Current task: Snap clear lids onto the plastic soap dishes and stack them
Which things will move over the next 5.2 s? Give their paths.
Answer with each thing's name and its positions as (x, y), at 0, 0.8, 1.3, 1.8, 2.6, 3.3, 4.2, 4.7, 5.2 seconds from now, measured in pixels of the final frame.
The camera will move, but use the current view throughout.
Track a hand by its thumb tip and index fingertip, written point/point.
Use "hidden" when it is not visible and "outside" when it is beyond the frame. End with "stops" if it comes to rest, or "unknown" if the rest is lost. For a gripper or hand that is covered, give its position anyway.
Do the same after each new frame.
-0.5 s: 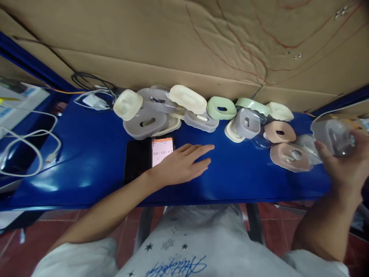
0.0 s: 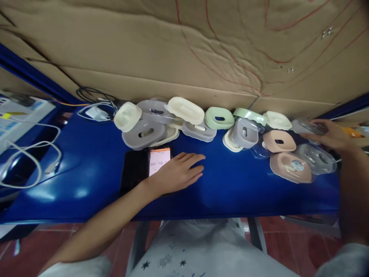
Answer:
gray soap dish with clear lid: (322, 141) (302, 131) stops
gray slotted soap dish: (199, 130) (199, 130) (196, 132) (209, 129) (212, 149) (200, 158) (199, 157) (202, 156) (202, 156)
cream oval base tray: hidden hidden hidden (199, 137) (201, 162) (200, 160) (199, 158) (202, 156) (202, 157)
clear lid with sticker: (160, 108) (160, 108) (160, 108) (160, 108) (160, 108) (160, 108) (161, 110) (158, 105) (148, 98)
left hand: (200, 172)/(201, 170) (192, 156)/(196, 145) (190, 156)/(194, 144) (190, 159)/(195, 145) (193, 174)/(195, 178) (193, 171)/(200, 166) (177, 126)/(168, 98) (161, 126)/(167, 101) (162, 118)/(146, 87)

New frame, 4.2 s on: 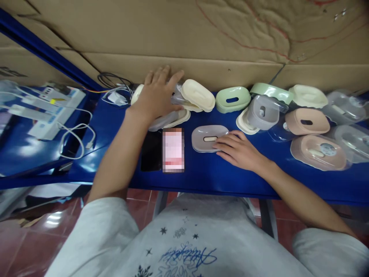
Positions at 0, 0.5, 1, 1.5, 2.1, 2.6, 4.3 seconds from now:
gray slotted soap dish: (210, 138) (214, 137) (214, 137) (216, 135) (215, 136) (214, 135) hidden
clear lid with sticker: (171, 91) (168, 84) (159, 77) (217, 130) (215, 133) (215, 132) hidden
left hand: (188, 107)/(178, 77) (172, 107)/(176, 79) (172, 97)/(155, 64) (215, 146)/(220, 127) (211, 153)/(216, 129) (211, 150)/(213, 128) (212, 151)/(216, 147)
right hand: (218, 152)/(213, 148) (220, 150)/(214, 146) (219, 151)/(214, 144) (224, 151)/(220, 126) (223, 150)/(216, 132) (221, 149)/(214, 132) unknown

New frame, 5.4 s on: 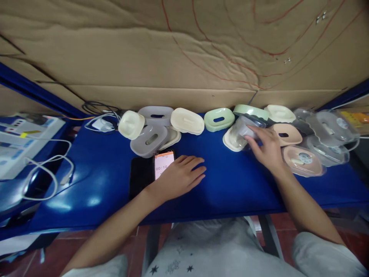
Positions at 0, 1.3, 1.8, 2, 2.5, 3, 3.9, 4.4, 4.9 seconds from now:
gray slotted soap dish: (245, 129) (225, 140) (216, 150) (212, 160) (209, 160) stops
cream oval base tray: (187, 121) (192, 130) (209, 165) (208, 166) (208, 161) (208, 161) hidden hidden hidden
clear lid with sticker: (235, 137) (235, 137) (235, 137) (235, 137) (235, 137) (235, 137) (210, 157) stops
left hand: (204, 174)/(204, 170) (181, 145)/(187, 133) (193, 168)/(201, 168) (200, 173)/(213, 169) (201, 170)/(206, 166) (203, 173)/(205, 167) (201, 170)/(211, 153) (201, 172)/(206, 156) (202, 170)/(203, 157)
right hand: (245, 138)/(245, 128) (223, 158)/(223, 152) (223, 170)/(215, 159) (220, 179)/(213, 170) (219, 176)/(209, 168) (220, 171)/(214, 160) (221, 177)/(211, 161) (222, 176)/(209, 170) (216, 176)/(209, 160)

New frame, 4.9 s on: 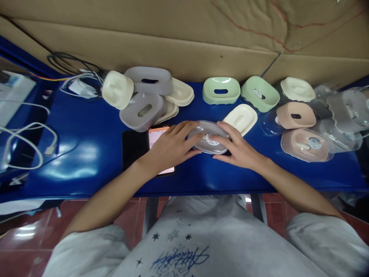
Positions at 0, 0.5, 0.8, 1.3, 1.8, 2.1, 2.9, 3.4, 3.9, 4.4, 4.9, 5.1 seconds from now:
gray slotted soap dish: (208, 139) (215, 139) (219, 134) (205, 133) (195, 113) (195, 110) stops
clear lid with sticker: (209, 137) (216, 137) (221, 131) (206, 131) (197, 110) (197, 106) stops
cream oval base tray: (240, 120) (240, 120) (240, 120) (240, 113) (218, 142) (213, 143) (213, 140) (214, 138) (214, 137) (214, 139) hidden hidden
green slotted soap dish: (221, 91) (221, 91) (221, 91) (221, 91) (221, 91) (221, 91) (214, 137) (215, 137) (215, 138) (215, 139) stops
green slotted soap dish: (260, 93) (260, 93) (260, 93) (260, 93) (260, 93) (260, 93) (260, 93) (264, 91) (235, 98) (229, 92) stops
clear lid with sticker: (258, 96) (258, 96) (258, 96) (258, 96) (258, 96) (258, 96) (258, 96) (263, 98) (260, 104) (252, 113) (217, 134) (213, 136)
left hand: (200, 149)/(203, 135) (203, 151)/(208, 132) (204, 152)/(211, 129) (197, 146)/(198, 133) (205, 150)/(206, 131) (203, 163)/(202, 157) (198, 151)/(205, 143) (199, 151)/(206, 143) (199, 151)/(207, 144) (199, 151)/(202, 144) (200, 150)/(210, 134) (200, 152)/(206, 138)
right hand: (215, 156)/(209, 139) (218, 158)/(215, 138) (222, 156)/(220, 135) (222, 147)/(219, 126) (238, 131)/(229, 123) (231, 115)/(227, 98) (219, 152)/(211, 148) (254, 113)/(258, 98) (244, 113)/(256, 94) (245, 119)/(250, 107) (232, 152)/(223, 145) (224, 155)/(216, 146)

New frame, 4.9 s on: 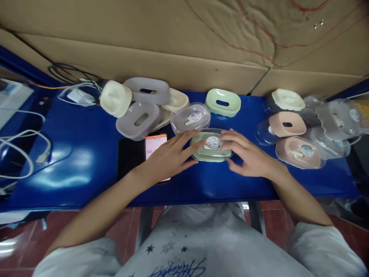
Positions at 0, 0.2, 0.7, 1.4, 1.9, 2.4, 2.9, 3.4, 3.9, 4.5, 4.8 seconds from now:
green slotted soap dish: (210, 148) (209, 149) (205, 144) (207, 140) (217, 129) (224, 119) stops
green slotted soap dish: (223, 102) (223, 102) (223, 102) (225, 103) (244, 151) (219, 155) (207, 139) (199, 131) (210, 152) stops
clear lid with sticker: (212, 143) (209, 145) (205, 141) (207, 138) (217, 125) (225, 115) stops
cream oval base tray: (288, 100) (288, 100) (288, 100) (288, 100) (288, 100) (288, 99) (273, 103) (213, 153) (209, 153) (209, 149) (209, 149)
clear lid with sticker: (266, 132) (266, 132) (266, 132) (266, 132) (266, 132) (266, 132) (266, 132) (266, 132) (266, 132) (261, 135) (257, 138)
left hand: (197, 158)/(206, 142) (196, 160)/(203, 146) (193, 154)/(198, 144) (195, 152)/(202, 140) (209, 139)/(212, 126) (205, 167)/(205, 160) (191, 152)/(190, 146) (192, 150)/(191, 144) (204, 168)/(203, 164) (197, 162)/(200, 160) (197, 163)/(200, 160)
right hand: (228, 160)/(219, 153) (220, 162)/(213, 154) (215, 159)/(204, 146) (225, 126)/(224, 110) (236, 162)/(235, 155) (274, 108)/(281, 97) (269, 109)/(267, 104) (203, 176)/(200, 175) (221, 168)/(213, 153) (248, 135)/(245, 130) (246, 137)/(249, 129)

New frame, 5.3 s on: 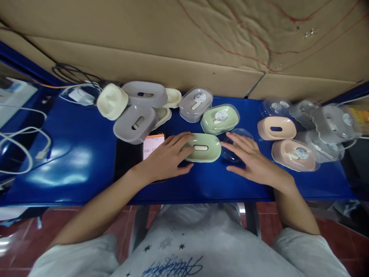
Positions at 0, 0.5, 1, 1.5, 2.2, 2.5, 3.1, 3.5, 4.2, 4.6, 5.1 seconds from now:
green slotted soap dish: (220, 120) (220, 120) (220, 120) (220, 120) (233, 108) (236, 109) stops
green slotted soap dish: (201, 148) (197, 147) (208, 154) (207, 156) (201, 135) (204, 133) (192, 135) (193, 137) (200, 132) (205, 132) (206, 131)
clear lid with sticker: (221, 116) (221, 116) (221, 116) (221, 116) (235, 104) stops
cream oval base tray: (201, 148) (197, 147) (207, 154) hidden hidden hidden hidden hidden hidden hidden hidden
clear lid with sticker: (238, 145) (235, 152) (216, 150) (209, 154) (202, 133) (211, 129) (193, 131) (193, 133) (200, 128) (204, 128) (205, 128)
left hand: (191, 161)/(194, 154) (186, 158)/(191, 150) (204, 171)/(203, 140) (206, 175)/(207, 143) (195, 151)/(196, 136) (205, 145)/(207, 131) (187, 145)/(188, 131) (185, 149)/(186, 135) (189, 144)/(196, 130) (193, 144)/(198, 131) (196, 143)/(201, 129)
right hand: (228, 164)/(222, 141) (232, 167)/(228, 136) (216, 171)/(216, 139) (202, 174)/(204, 143) (229, 134)/(229, 118) (272, 109)/(269, 101) (213, 146)/(206, 127) (214, 143)/(202, 132) (218, 141)/(209, 129) (221, 142)/(213, 130) (223, 140)/(217, 128)

